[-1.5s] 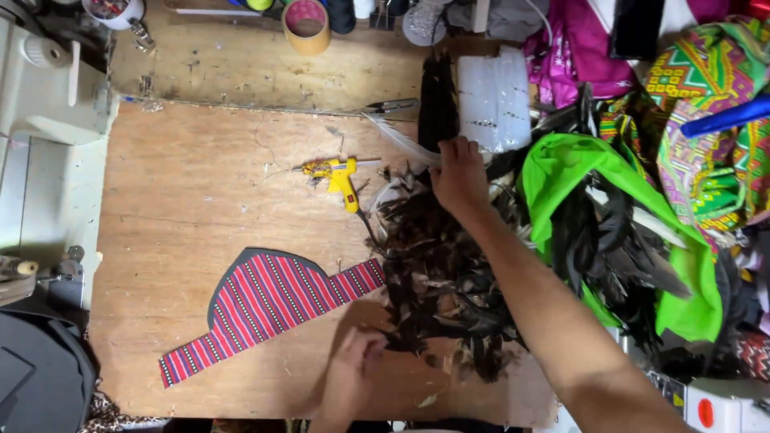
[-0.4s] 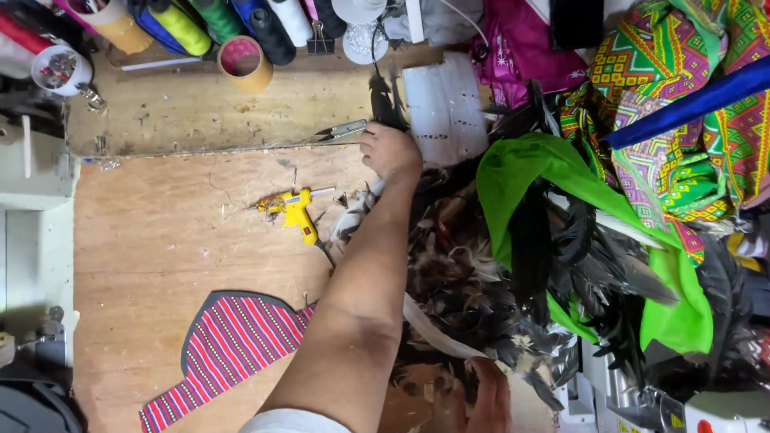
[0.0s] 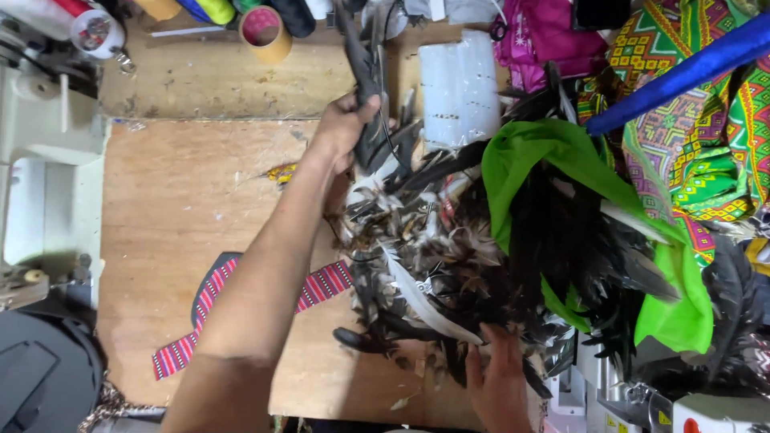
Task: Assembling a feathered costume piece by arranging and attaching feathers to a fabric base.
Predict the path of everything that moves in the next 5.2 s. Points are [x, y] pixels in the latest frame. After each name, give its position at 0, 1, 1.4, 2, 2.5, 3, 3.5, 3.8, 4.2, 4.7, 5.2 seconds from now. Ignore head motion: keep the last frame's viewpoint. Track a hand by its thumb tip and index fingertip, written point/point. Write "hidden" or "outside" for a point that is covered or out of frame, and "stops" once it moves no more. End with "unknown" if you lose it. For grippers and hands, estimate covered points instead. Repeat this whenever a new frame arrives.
green fabric bag: [571, 162] [571, 162] [571, 162] [571, 162] [571, 162] [571, 162] [571, 162] [571, 162] [582, 174] [590, 159] [575, 162]
strung bundle of black feathers: [575, 238] [575, 238] [575, 238] [575, 238] [575, 238] [575, 238] [575, 238] [575, 238] [606, 257] [592, 238] [609, 244]
small white feather: [379, 178] [379, 178] [379, 178] [379, 178] [379, 178] [355, 228] [329, 283] [322, 289] stops
bunch of long black feathers: [367, 90] [366, 157] [367, 160] [352, 162] [406, 133] [409, 134] [352, 296] [332, 327] stops
left hand: [380, 100]/[383, 97] [303, 379]/[293, 355] [306, 391]/[308, 370] [331, 256]/[332, 245] [390, 134]/[382, 123] [407, 151]/[408, 141] [342, 322]/[340, 302] [398, 339]/[398, 335] [507, 193]/[525, 177] [482, 230]/[479, 232] [560, 245]/[524, 263]
right hand: [474, 348]/[484, 325] [417, 137]/[404, 99] [422, 136]/[402, 121] [476, 199]/[474, 191] [457, 375]/[453, 370] [466, 369]/[461, 360] [404, 365]/[404, 356] [466, 349]/[460, 353] [545, 231]/[577, 199] [646, 186]/[646, 160] [663, 222]/[643, 194]

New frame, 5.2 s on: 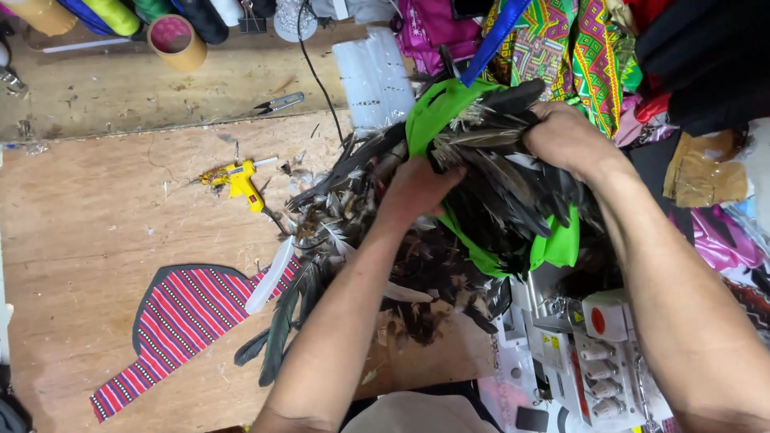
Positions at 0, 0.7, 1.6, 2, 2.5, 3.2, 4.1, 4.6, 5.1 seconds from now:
green fabric bag: [463, 108] [467, 120] [417, 173] stops
strung bundle of black feathers: [499, 168] [434, 200] [384, 206] [334, 265] [334, 265] [351, 269] [332, 268] [336, 265] [327, 253]
black scissors: hidden hidden hidden hidden [497, 362] [433, 340] [421, 264] [414, 305] [355, 257]
left hand: [463, 175]/[440, 198] [427, 158]/[399, 141] [338, 188]/[338, 157] [415, 363]/[409, 344] [481, 372]/[494, 361] [325, 249]/[322, 239] [305, 213]/[291, 222] [300, 229]/[304, 211] [290, 192]/[289, 181]
right hand: [532, 144]/[517, 129] [488, 192]/[517, 165] [399, 288]/[403, 280] [440, 283]/[450, 284] [506, 388]/[496, 338] [421, 349]/[421, 355] [400, 261]/[403, 252] [414, 323]/[403, 287] [343, 254]/[340, 265]

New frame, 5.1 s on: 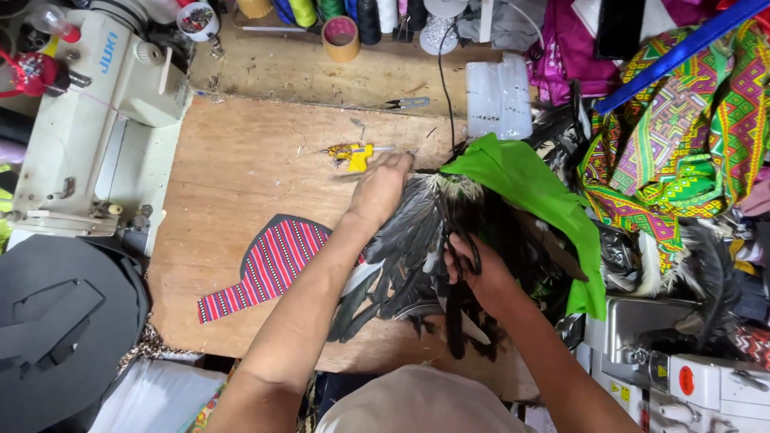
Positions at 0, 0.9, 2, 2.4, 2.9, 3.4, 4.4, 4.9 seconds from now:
black scissors: [461, 244] [452, 253] [488, 272] [467, 249] [471, 260] [469, 250] [459, 256] [470, 267]
bunch of trimmed black feathers: hidden [363, 212] [391, 202] [388, 202] [386, 203] stops
left hand: [409, 176]/[410, 167] [405, 198]/[411, 197] [411, 206]/[404, 198] [416, 203]/[412, 199] [403, 202]/[404, 203] [409, 193]/[408, 205] [392, 188]/[401, 189] [417, 194]/[414, 188]
right hand: [453, 237]/[443, 248] [437, 240]/[440, 252] [480, 265]/[479, 273] [460, 247]/[459, 262] [456, 250]/[477, 279] [451, 236]/[465, 259] [451, 253]/[449, 251] [465, 268]/[461, 271]

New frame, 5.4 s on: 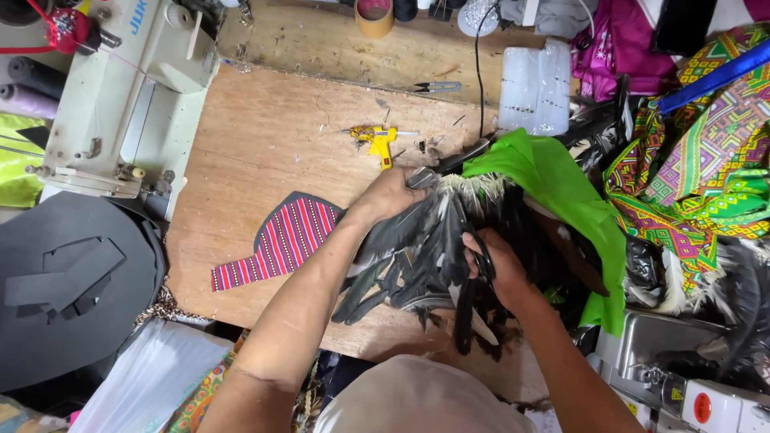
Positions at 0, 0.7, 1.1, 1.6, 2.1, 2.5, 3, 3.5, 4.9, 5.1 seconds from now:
black scissors: [475, 247] [463, 240] [466, 238] [463, 238] [459, 236] [475, 243] [475, 243] [457, 237] [454, 240] [450, 232]
bunch of trimmed black feathers: [407, 192] [403, 208] [407, 214] [400, 217] [400, 218] [398, 216] [395, 211] [393, 212] [395, 222] [398, 223]
left hand: [426, 193]/[423, 186] [442, 196]/[434, 194] [445, 206]/[436, 204] [435, 200]/[428, 198] [444, 215]/[433, 213] [433, 205]/[424, 203] [417, 187]/[412, 194] [419, 181]/[416, 198] [410, 201]/[410, 216] [423, 204]/[420, 216]
right hand: [463, 234]/[468, 253] [459, 240]/[462, 242] [462, 238]/[462, 245] [458, 241]/[462, 243] [457, 242]/[463, 244] [469, 231]/[464, 246] [465, 236]/[468, 255] [448, 228]/[446, 237] stops

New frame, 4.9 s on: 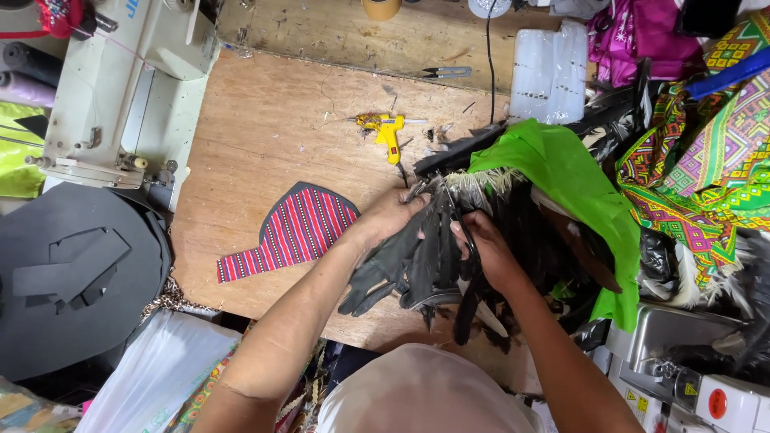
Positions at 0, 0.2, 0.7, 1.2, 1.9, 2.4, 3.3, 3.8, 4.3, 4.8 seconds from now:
black scissors: [463, 232] [460, 225] [458, 223] [484, 239] [478, 242] [473, 230] [489, 242] [481, 233] [472, 228] [497, 267]
bunch of trimmed black feathers: [403, 214] [406, 215] [402, 214] [388, 187] [412, 191] [408, 199] [414, 197] [404, 197] [404, 202] [300, 224]
left hand: [418, 193]/[418, 208] [432, 196]/[429, 208] [429, 190]/[420, 209] [422, 176]/[409, 173] [435, 187]/[430, 182] [444, 195]/[440, 194] [433, 191]/[427, 188] [432, 187]/[426, 181] [428, 198]/[419, 192] [301, 182]/[312, 192]
right hand: [454, 223]/[456, 229] [453, 221]/[456, 229] [450, 218]/[450, 227] [477, 236]/[467, 239] [475, 243]/[479, 244] [461, 222]/[465, 231] [482, 237]/[482, 251] [467, 227]/[473, 240] [462, 226]/[468, 232] [495, 270]/[491, 272]

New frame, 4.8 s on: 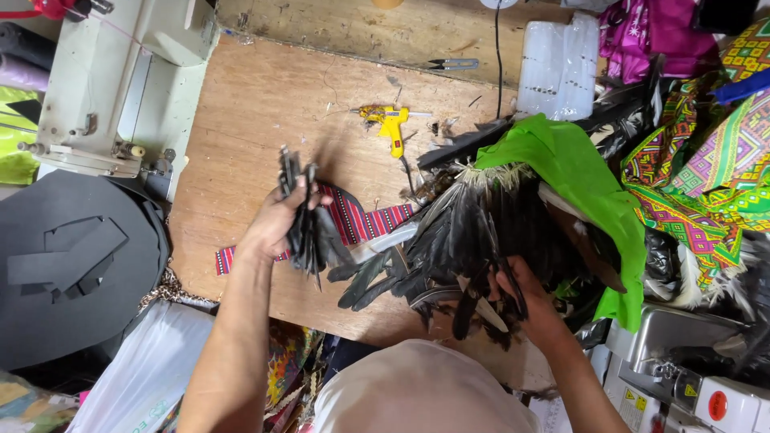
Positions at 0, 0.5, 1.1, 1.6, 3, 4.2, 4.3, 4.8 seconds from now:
black scissors: [503, 267] [482, 292] [489, 263] [491, 246] [502, 244] [490, 224] [488, 221] [480, 217]
bunch of trimmed black feathers: [304, 219] [279, 111] [278, 97] stops
left hand: [306, 176]/[316, 187] [295, 101]/[257, 78] [447, 192]/[450, 184] [435, 189]/[439, 189] [466, 196]/[443, 187] [445, 179]/[445, 181] [441, 183]/[445, 187] [458, 190]/[454, 200]
right hand: [501, 271]/[496, 272] [478, 299]/[478, 297] [482, 260]/[481, 267] [482, 234]/[485, 255] [494, 242]/[487, 244] [477, 219]/[481, 236] [479, 213]/[483, 232] [471, 215]/[480, 232]

